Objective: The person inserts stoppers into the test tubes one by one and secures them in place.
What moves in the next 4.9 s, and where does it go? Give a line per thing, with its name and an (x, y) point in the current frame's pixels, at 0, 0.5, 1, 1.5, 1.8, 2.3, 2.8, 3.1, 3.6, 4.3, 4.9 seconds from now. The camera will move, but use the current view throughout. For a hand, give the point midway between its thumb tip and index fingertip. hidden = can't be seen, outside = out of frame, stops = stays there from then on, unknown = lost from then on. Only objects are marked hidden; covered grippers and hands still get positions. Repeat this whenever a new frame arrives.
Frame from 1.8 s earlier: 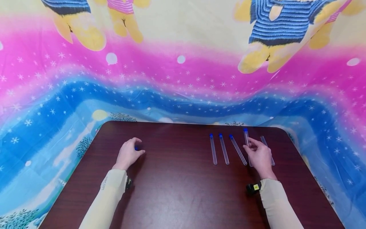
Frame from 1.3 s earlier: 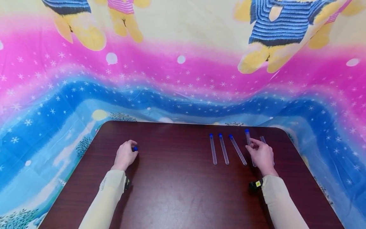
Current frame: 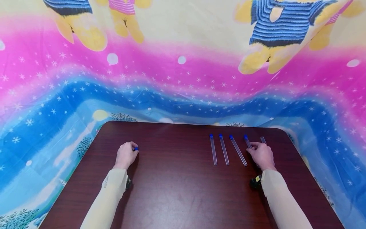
small blue stopper: (136, 148) (137, 147) (139, 146) (140, 146) (141, 145) (141, 145) (142, 145) (142, 145) (143, 144) stops
left hand: (138, 149) (139, 147) (141, 146) (142, 146) (143, 145) (143, 145) (144, 146) (145, 145) (145, 144) stops
right hand: (251, 147) (251, 147) (251, 147) (252, 147) (253, 146) (256, 144) (260, 144) (262, 144) (266, 148) (268, 152) (270, 152)

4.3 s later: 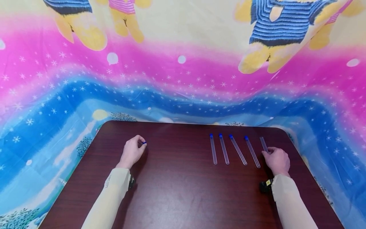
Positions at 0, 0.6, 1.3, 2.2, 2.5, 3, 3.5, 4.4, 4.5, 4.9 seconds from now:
clear test tube: (267, 151) (266, 150) (263, 144) (255, 142) (253, 142) (248, 140) (243, 140) (233, 141) (231, 142) (224, 145)
small blue stopper: (145, 143) (145, 142) (147, 141) (149, 141) (151, 140) (153, 138) (156, 134) (165, 126) (167, 126) (170, 126)
left hand: (146, 144) (147, 143) (148, 142) (151, 141) (152, 141) (154, 139) (157, 135) (168, 127) (169, 127) (172, 126)
right hand: (268, 151) (269, 152) (267, 145) (258, 142) (255, 141) (250, 139) (245, 139) (235, 141) (234, 141) (226, 145)

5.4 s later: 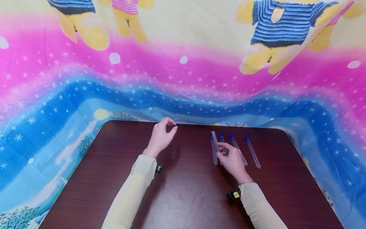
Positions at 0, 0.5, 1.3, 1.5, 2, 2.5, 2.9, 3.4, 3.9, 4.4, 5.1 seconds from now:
clear test tube: (217, 148) (210, 148) (204, 149) (203, 149) (200, 150) (198, 149) (199, 149) (199, 149) (200, 148) (200, 147) (202, 145)
small blue stopper: (175, 125) (179, 125) (186, 127) (187, 128) (188, 129) (190, 130) (192, 132) (193, 132) (195, 131) stops
left hand: (178, 126) (182, 125) (189, 127) (190, 128) (193, 128) (195, 130) (195, 131) (197, 133) (199, 131) (200, 130) (201, 130)
right hand: (219, 148) (212, 150) (205, 150) (204, 150) (201, 150) (200, 150) (200, 151) (198, 149) (199, 147) (200, 145) (200, 141)

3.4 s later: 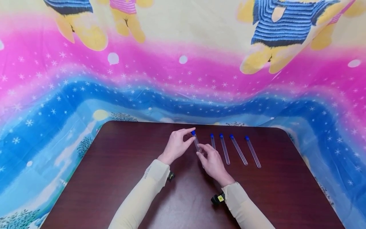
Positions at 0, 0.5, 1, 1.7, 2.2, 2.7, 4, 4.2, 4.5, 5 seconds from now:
clear test tube: (199, 149) (200, 148) (201, 147) (202, 145) (204, 143) (205, 142) (259, 139) (261, 144) (263, 149) (263, 153)
small blue stopper: (193, 132) (195, 131) (196, 130) (196, 129) (197, 129) (198, 127) (255, 124) (256, 128) (258, 135) (257, 139)
left hand: (197, 133) (199, 131) (200, 131) (202, 130) (203, 129) (204, 128) (184, 129) stops
right hand: (199, 149) (199, 147) (200, 145) (201, 142) (201, 140) (202, 139) (260, 137) (263, 142) (264, 149) (264, 152)

